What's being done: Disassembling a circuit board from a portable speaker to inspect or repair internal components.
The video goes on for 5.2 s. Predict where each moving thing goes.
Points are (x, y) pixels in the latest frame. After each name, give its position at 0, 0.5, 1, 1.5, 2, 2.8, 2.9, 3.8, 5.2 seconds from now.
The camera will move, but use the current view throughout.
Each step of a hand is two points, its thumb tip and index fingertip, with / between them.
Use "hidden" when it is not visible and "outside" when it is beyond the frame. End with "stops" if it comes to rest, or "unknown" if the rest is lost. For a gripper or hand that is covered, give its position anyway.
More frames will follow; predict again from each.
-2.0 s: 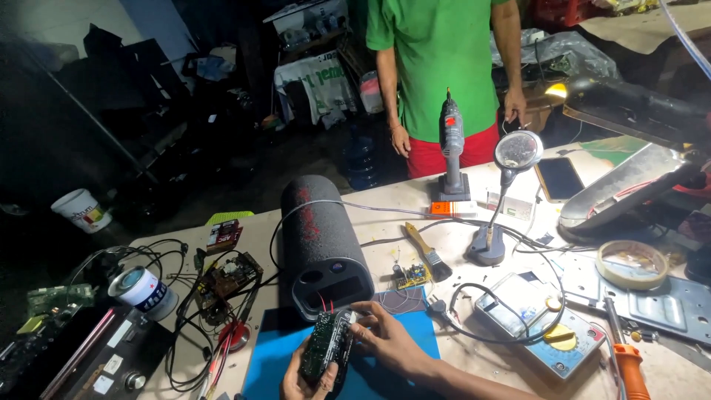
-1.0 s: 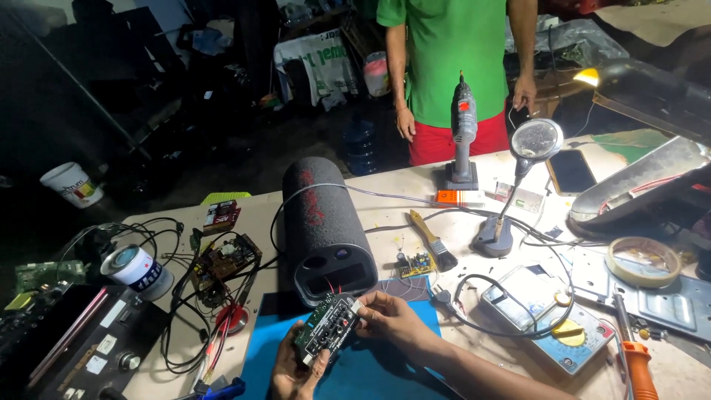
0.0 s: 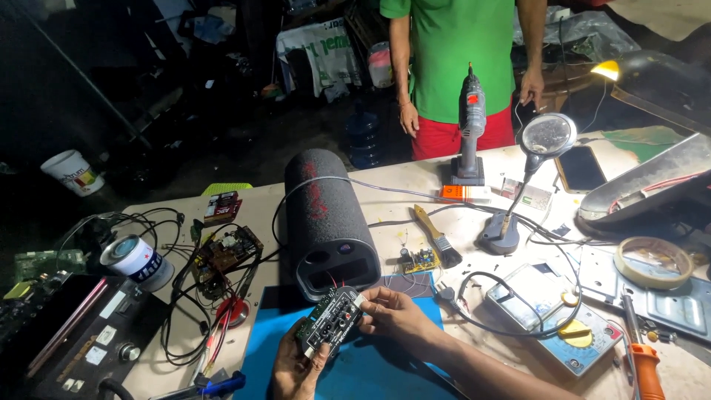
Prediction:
green circuit board with black control panel: (330, 321) (330, 322) (331, 322) (330, 322) (323, 321) (324, 316) (324, 316) (344, 299) (344, 292)
left hand: (326, 348)/(304, 321) (327, 349)/(303, 321) (328, 350)/(306, 321) (327, 349)/(304, 322) (326, 344)/(299, 317) (318, 346)/(281, 322) (319, 346)/(281, 321) (333, 323)/(307, 299) (329, 308)/(317, 298)
right hand: (361, 302)/(360, 304) (361, 304)/(359, 306) (361, 304)/(361, 306) (360, 306)/(360, 306) (366, 314)/(356, 299) (363, 317)/(362, 302) (364, 316)/(361, 301) (380, 301)/(383, 285) (373, 305)/(376, 277)

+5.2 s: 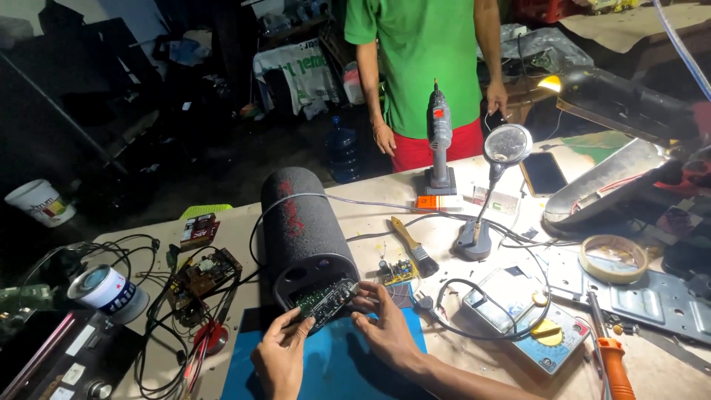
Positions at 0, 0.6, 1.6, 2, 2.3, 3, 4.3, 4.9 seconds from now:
green circuit board with black control panel: (327, 302) (323, 295) (323, 299) (328, 306) (338, 313) (316, 324) (326, 307) (322, 298)
left hand: (312, 320)/(301, 311) (302, 306)/(294, 309) (296, 312)/(291, 314) (311, 331)/(303, 328) (325, 347)/(317, 347) (311, 324)/(307, 316) (301, 315)/(296, 311) (294, 314)/(290, 311)
right hand: (355, 313)/(358, 286) (355, 312)/(353, 288) (353, 311)/(359, 294) (348, 314)/(354, 310) (348, 303)/(346, 302) (334, 333)/(326, 323) (350, 304)/(351, 296) (344, 299)/(338, 298)

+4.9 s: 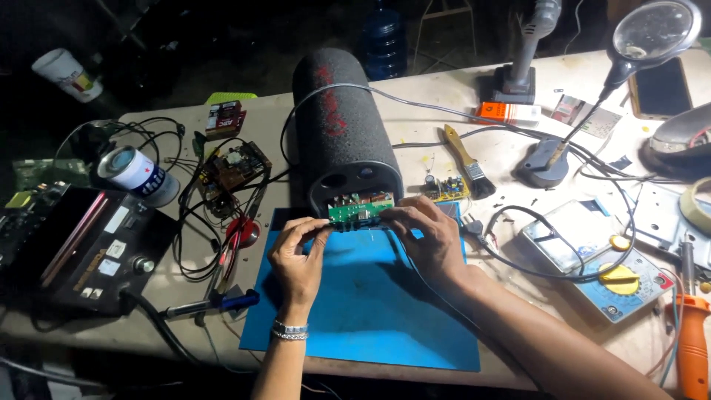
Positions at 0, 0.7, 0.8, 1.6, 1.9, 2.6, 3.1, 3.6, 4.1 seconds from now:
right hand: (387, 217)/(381, 215) (389, 219)/(381, 215) (390, 215)/(381, 210) (397, 216)/(395, 207) (395, 225)/(397, 218) (398, 217)/(395, 201) (402, 210)/(393, 192) (403, 210)/(401, 190) (391, 215)/(402, 199)

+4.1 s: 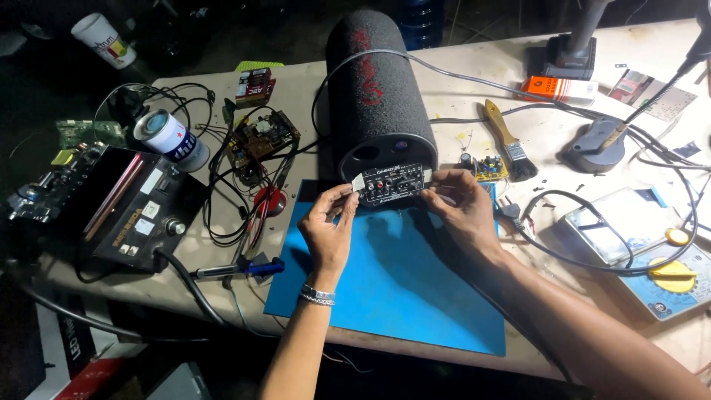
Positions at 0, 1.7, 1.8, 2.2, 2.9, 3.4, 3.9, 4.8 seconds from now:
green circuit board with black control panel: (392, 183) (438, 197) (397, 204) (386, 205) (392, 200) stops
right hand: (423, 194)/(435, 178) (444, 211)/(441, 200) (438, 205)/(437, 199) (428, 204)/(429, 196) (423, 239)/(401, 215) (424, 234)/(405, 206) (436, 253)/(416, 230) (431, 230)/(412, 209)

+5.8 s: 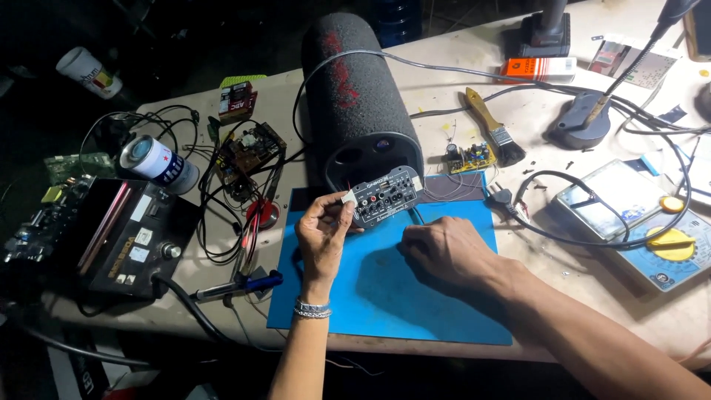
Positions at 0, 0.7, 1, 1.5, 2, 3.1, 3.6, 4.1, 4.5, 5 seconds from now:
green circuit board with black control panel: (383, 197) (382, 196) (382, 196) (384, 197) (382, 197) (376, 205) (365, 202) (383, 202) stops
left hand: (354, 205)/(350, 197) (353, 204)/(349, 196) (353, 205)/(350, 197) (354, 206)/(349, 198) (353, 205)/(350, 198) (346, 212)/(341, 200) (336, 199)/(333, 194) (351, 205)/(347, 196) stops
right hand: (414, 252)/(408, 250) (421, 223)/(406, 205) (420, 234)/(391, 210) (420, 236)/(391, 209) (419, 236)/(390, 209) (415, 250)/(390, 211) (465, 181)/(518, 132) (567, 110)/(562, 126) (432, 180)/(431, 174) (432, 184)/(430, 180)

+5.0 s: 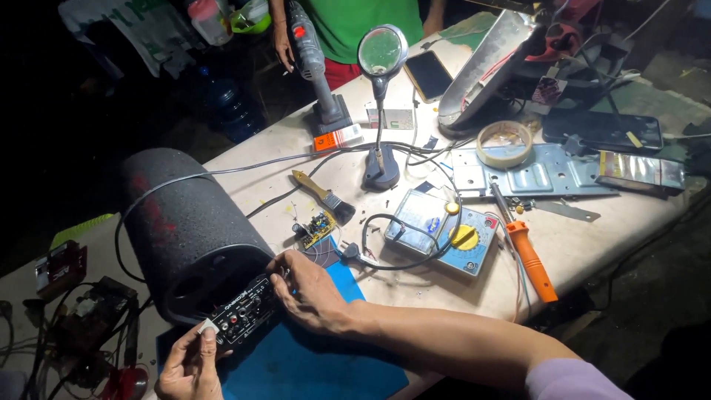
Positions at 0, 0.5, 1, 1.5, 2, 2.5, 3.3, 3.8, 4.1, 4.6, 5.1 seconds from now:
green circuit board with black control panel: (242, 312) (242, 314) (249, 314) (253, 310) (249, 315) (245, 322) (228, 332) (224, 324) (247, 330) (226, 355) (219, 360)
right hand: (274, 278)/(273, 273) (274, 281)/(273, 276) (277, 283)/(276, 280) (281, 283)/(279, 279) (269, 287)/(270, 285) (275, 297)/(272, 288) (257, 326)/(252, 321) (250, 347)/(251, 342) (259, 308)/(258, 312) (245, 335)/(224, 339) (264, 358)/(215, 360)

